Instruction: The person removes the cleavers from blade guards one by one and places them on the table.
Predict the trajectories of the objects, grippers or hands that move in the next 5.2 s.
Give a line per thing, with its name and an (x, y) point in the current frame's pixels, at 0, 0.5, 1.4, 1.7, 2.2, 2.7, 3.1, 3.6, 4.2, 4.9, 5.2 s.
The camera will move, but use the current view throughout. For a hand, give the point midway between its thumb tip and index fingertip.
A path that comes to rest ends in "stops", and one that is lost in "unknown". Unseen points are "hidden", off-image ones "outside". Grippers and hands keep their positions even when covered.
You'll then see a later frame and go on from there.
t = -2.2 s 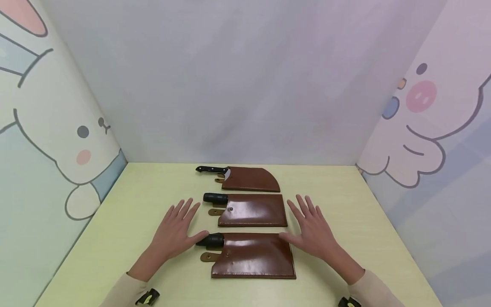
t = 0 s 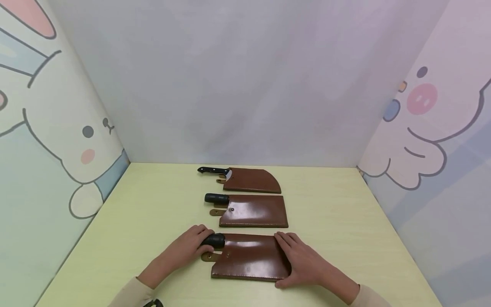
large brown leather blade guard: (254, 257) (254, 256) (254, 248) (256, 249) (257, 249) (258, 249) (260, 249) (264, 248) (266, 249) (275, 250) (277, 250)
left hand: (212, 245) (212, 244) (206, 237) (205, 237) (206, 238) (203, 238) (201, 236) (196, 235) (190, 235) (181, 235) (179, 235)
right hand: (274, 261) (277, 260) (280, 254) (281, 254) (283, 256) (285, 255) (287, 255) (290, 254) (292, 255) (300, 256) (302, 256)

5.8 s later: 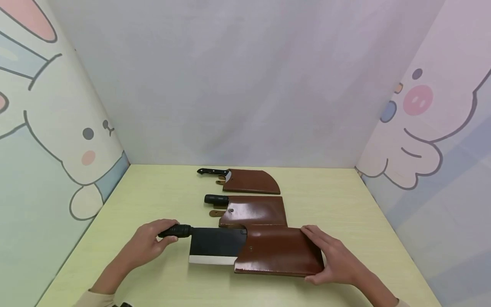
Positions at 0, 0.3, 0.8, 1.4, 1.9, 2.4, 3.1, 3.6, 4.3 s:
large black cleaver: (207, 242) (207, 244) (204, 244) (197, 245) (193, 251) (195, 254) stops
large brown leather blade guard: (279, 251) (282, 252) (284, 253) (294, 255) (300, 259) stops
left hand: (175, 235) (173, 237) (168, 237) (160, 239) (157, 244) (159, 247) (160, 249) (160, 250) (167, 232)
right hand: (304, 257) (307, 259) (309, 259) (319, 262) (325, 266) (323, 267) (321, 269) (320, 268) (315, 247)

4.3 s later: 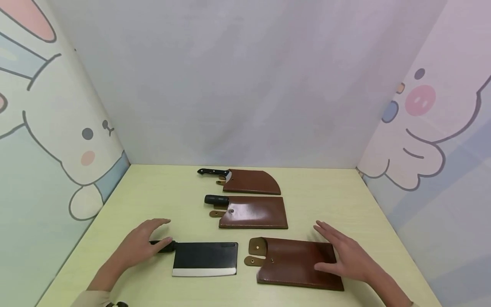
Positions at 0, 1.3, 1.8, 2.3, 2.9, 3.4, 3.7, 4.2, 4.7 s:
left hand: (167, 233) (211, 201) (216, 203) stops
right hand: (316, 249) (278, 215) (271, 217) (270, 216) (272, 216) (273, 215) (274, 212) stops

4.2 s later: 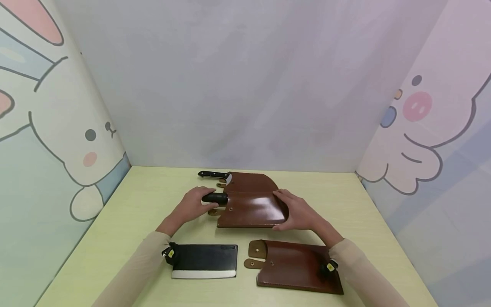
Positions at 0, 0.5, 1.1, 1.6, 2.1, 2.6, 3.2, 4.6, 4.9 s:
medium black cleaver: (216, 199) (216, 198) (216, 199) (217, 201) (219, 204) (217, 206) (214, 207) (211, 208) (210, 209)
medium brown leather blade guard: (252, 210) (251, 210) (253, 211) (256, 211) (259, 212) (265, 212) (268, 212) (280, 213) (283, 214)
left hand: (215, 200) (215, 202) (212, 202) (208, 203) (204, 202) (198, 202) (193, 201) (181, 201) (177, 203)
right hand: (274, 212) (273, 212) (276, 214) (277, 216) (281, 215) (286, 215) (289, 215) (300, 218) (302, 219)

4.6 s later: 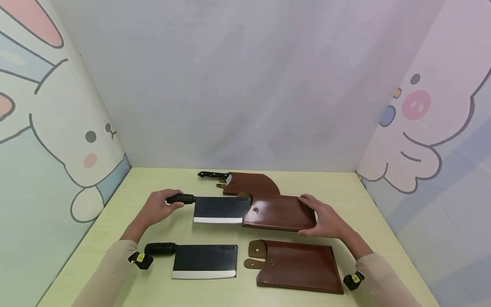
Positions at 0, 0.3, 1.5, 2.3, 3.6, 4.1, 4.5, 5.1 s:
medium black cleaver: (211, 208) (209, 209) (202, 218) stops
medium brown leather blade guard: (279, 212) (282, 214) (289, 220) (290, 221) (286, 223) stops
left hand: (181, 202) (177, 204) (171, 211) (172, 213) (193, 181) (201, 174) (204, 174) (205, 176)
right hand: (300, 217) (302, 219) (308, 223) (308, 226) (286, 194) (274, 187) (269, 187) (265, 189)

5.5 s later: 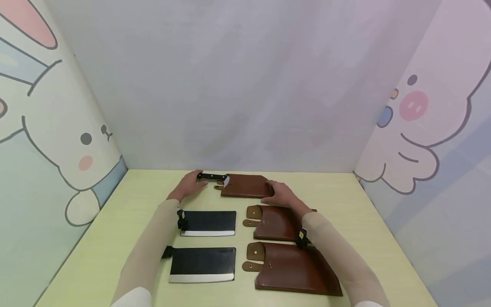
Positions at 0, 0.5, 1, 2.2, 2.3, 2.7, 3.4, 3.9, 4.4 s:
right hand: (264, 191) (265, 191) (269, 188) (274, 195) stops

